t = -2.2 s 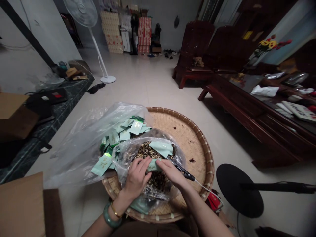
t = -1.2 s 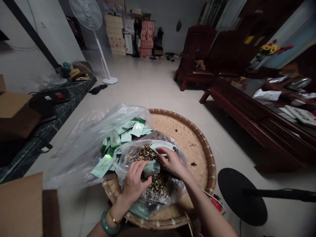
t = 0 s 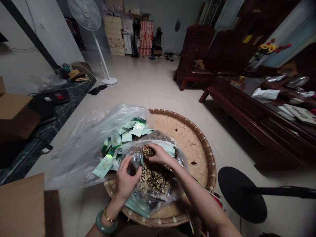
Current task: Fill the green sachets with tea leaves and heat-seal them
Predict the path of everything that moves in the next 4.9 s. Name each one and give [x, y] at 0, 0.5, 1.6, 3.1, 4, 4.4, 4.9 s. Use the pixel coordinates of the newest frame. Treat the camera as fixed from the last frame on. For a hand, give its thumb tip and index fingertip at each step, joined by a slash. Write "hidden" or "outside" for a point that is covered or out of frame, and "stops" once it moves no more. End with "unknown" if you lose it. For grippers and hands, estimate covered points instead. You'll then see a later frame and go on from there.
green sachet: [136, 161] [137, 161] [148, 162] [145, 163] [147, 167] [147, 168] [152, 166]
handful of tea leaves: [149, 153] [150, 157] [161, 155] hidden hidden hidden hidden
left hand: [138, 165]/[134, 156] [138, 165]/[134, 156] [147, 166]/[148, 155] [147, 166]/[145, 155] [149, 170]/[149, 157] [147, 170]/[152, 164] [150, 178]/[151, 176]
right hand: [150, 159]/[144, 149] [152, 147]/[147, 152] [173, 145]/[161, 144] [160, 161]/[155, 147] [157, 166]/[152, 164] [155, 171]/[151, 167] [157, 157]/[157, 152]

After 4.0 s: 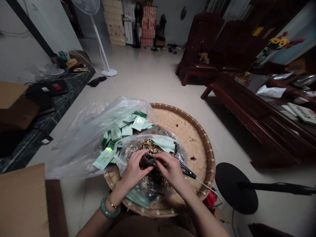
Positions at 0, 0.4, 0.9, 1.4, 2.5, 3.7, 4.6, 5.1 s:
green sachet: [147, 161] [147, 162] [152, 160] [152, 160] [151, 164] [153, 168] [154, 166] [154, 166]
black handheld heat sealer: [187, 170] [187, 170] [187, 170] [187, 170] [176, 155] [166, 160] [167, 156] [164, 156]
left hand: [149, 164]/[149, 151] [147, 164]/[152, 159] [150, 172]/[151, 170] [150, 172]/[151, 164] [159, 167]/[156, 162] [161, 172]/[159, 169] [161, 168]/[159, 166] [161, 168]/[159, 166]
right hand: [157, 161]/[152, 159] [155, 166]/[151, 162] [157, 151]/[157, 147] [158, 146]/[160, 153] [165, 157]/[164, 151] [165, 166]/[161, 159] [166, 163]/[164, 154] [164, 161]/[161, 154]

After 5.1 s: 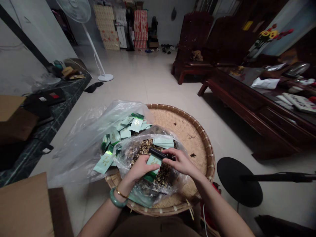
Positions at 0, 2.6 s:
green sachet: [154, 165] [118, 138]
black handheld heat sealer: [162, 155] [188, 161]
left hand: [161, 167]/[159, 165] [113, 122]/[117, 123]

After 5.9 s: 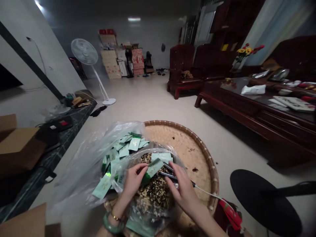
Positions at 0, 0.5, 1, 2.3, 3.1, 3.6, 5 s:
green sachet: [153, 169] [147, 178] [148, 177] [147, 176] [140, 171] [134, 159] [130, 164]
left hand: [146, 166]/[148, 164] [146, 174]/[146, 174] [146, 176]/[145, 175] [144, 183]/[149, 169] [139, 178]/[138, 167] [139, 164]/[137, 158] [134, 170]/[132, 162]
right hand: [169, 189]/[168, 177] [156, 171]/[153, 160] [156, 166]/[156, 168] [148, 176]/[146, 183] [164, 177]/[158, 168] [146, 192]/[145, 169] [145, 182]/[142, 169]

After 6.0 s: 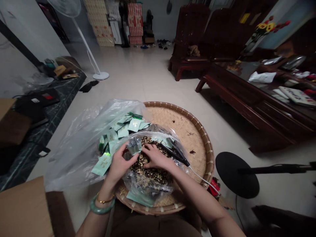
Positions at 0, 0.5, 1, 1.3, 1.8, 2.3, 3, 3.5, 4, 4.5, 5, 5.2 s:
green sachet: [134, 147] [137, 149] [141, 151] [146, 153] [149, 155] [149, 155] [144, 153] [144, 155] [144, 155] [147, 156] [145, 159] [144, 159]
handful of tea leaves: hidden [153, 154] [156, 155] [165, 148] [159, 149] hidden hidden hidden hidden hidden hidden hidden
left hand: [138, 153]/[134, 142] [139, 155]/[135, 143] [142, 157]/[139, 145] [145, 159]/[145, 147] [150, 159]/[149, 147] [150, 159]/[148, 147] [145, 156]/[146, 142] [147, 158]/[144, 140] [147, 158]/[144, 140] [148, 160]/[145, 141] [150, 161]/[145, 141] [150, 161]/[145, 141]
right hand: [146, 169]/[138, 149] [151, 158]/[148, 153] [159, 142]/[156, 145] [170, 137]/[166, 139] [172, 137]/[159, 140] [164, 146]/[151, 143] [153, 170]/[148, 161] [162, 155]/[158, 154] [161, 153]/[155, 151] [156, 151]/[153, 153] [149, 157]/[142, 156] [160, 152]/[155, 151]

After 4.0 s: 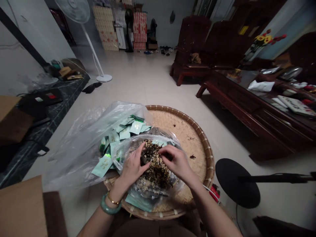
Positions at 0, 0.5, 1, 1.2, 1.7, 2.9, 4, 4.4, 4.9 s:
green sachet: [145, 157] [147, 158] [146, 161] [145, 161] [148, 163] [153, 164] [146, 164] [147, 164] [148, 161]
left hand: [148, 160]/[145, 142] [148, 162]/[146, 143] [150, 164]/[146, 144] [150, 163]/[146, 143] [137, 164]/[148, 153] [156, 174]/[158, 165] [151, 167]/[153, 159] [146, 168]/[154, 158] [153, 166]/[151, 162]
right hand: [162, 155]/[156, 154] [158, 153]/[154, 155] [149, 159]/[143, 158] [160, 155]/[156, 153] [157, 168]/[154, 169] [155, 160]/[161, 167] [160, 163]/[156, 160] [155, 163]/[153, 164] [151, 161]/[150, 147]

